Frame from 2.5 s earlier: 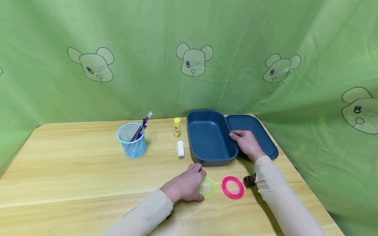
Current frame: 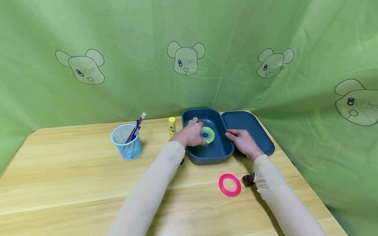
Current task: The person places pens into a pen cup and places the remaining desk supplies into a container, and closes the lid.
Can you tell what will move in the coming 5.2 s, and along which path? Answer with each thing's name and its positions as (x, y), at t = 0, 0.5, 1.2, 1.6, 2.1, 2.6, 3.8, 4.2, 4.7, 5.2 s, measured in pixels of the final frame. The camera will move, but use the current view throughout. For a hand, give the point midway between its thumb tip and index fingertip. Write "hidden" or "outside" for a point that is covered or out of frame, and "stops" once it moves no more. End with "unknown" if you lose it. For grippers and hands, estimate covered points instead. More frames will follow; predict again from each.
left hand: (215, 135) (215, 135) (216, 133) (216, 143) (229, 168) (234, 180) (237, 184) stops

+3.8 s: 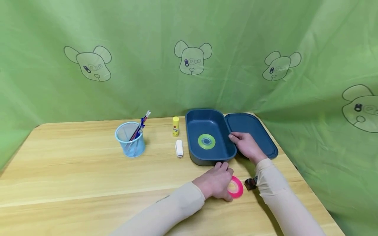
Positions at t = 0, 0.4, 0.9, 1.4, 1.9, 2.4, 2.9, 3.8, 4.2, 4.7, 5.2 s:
pink tape roll: (232, 187) (232, 187) (233, 187) (232, 186) (224, 170) (211, 140) (205, 125) (203, 122) (201, 130) stops
left hand: (240, 186) (239, 186) (238, 187) (237, 186) (231, 171) (220, 142) (213, 126) (211, 122) (211, 121) (210, 122) (206, 127)

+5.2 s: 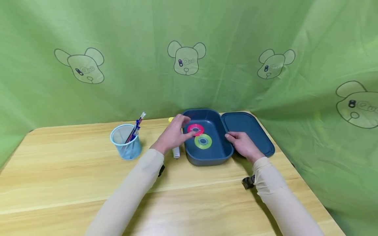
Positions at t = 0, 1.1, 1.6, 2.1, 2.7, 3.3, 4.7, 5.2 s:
small white stapler: (176, 151) (176, 151) (176, 149) (176, 149) (176, 149) (174, 148) (189, 140) (199, 143)
left hand: (202, 127) (188, 140) (186, 145) (186, 148) (186, 148) (184, 147) (199, 139) (209, 141)

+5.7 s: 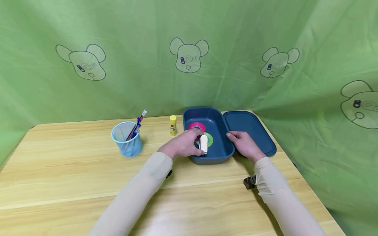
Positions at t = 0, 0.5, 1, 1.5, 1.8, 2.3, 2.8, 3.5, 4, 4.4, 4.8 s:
small white stapler: (204, 144) (210, 152) stops
yellow glue stick: (173, 125) (173, 125) (173, 125) (173, 125) (173, 125) (173, 125) (173, 125) (172, 126) (177, 118) (191, 119) (196, 124)
left hand: (213, 143) (215, 142) (212, 138) (197, 121) (186, 116) (181, 118) (184, 123) (183, 124) (188, 117) (200, 116) (205, 120)

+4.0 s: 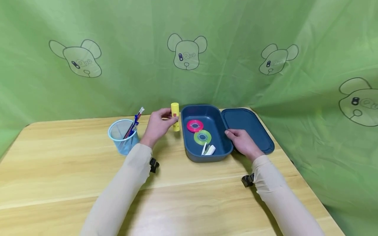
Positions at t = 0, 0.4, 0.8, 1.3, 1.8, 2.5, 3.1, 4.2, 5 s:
yellow glue stick: (175, 117) (190, 117) (195, 122) (191, 142) stops
left hand: (186, 115) (199, 113) (204, 118) (200, 117) (201, 118) (194, 123) (194, 127) stops

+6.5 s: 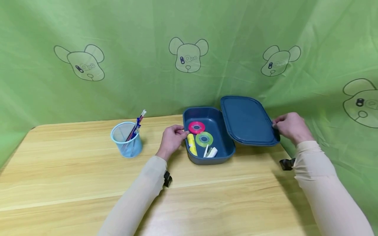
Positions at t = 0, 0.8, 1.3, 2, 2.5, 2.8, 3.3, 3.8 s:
dark blue container lid: (249, 121) (222, 121) (210, 127) (210, 127) (212, 112) (216, 107) (222, 115) (215, 121)
left hand: (196, 130) (194, 120) (194, 121) (194, 122) (196, 111) (198, 110) (201, 116) (199, 119)
right hand: (280, 124) (253, 124) (242, 127) (243, 126) (247, 114) (249, 111) (252, 109) (246, 115)

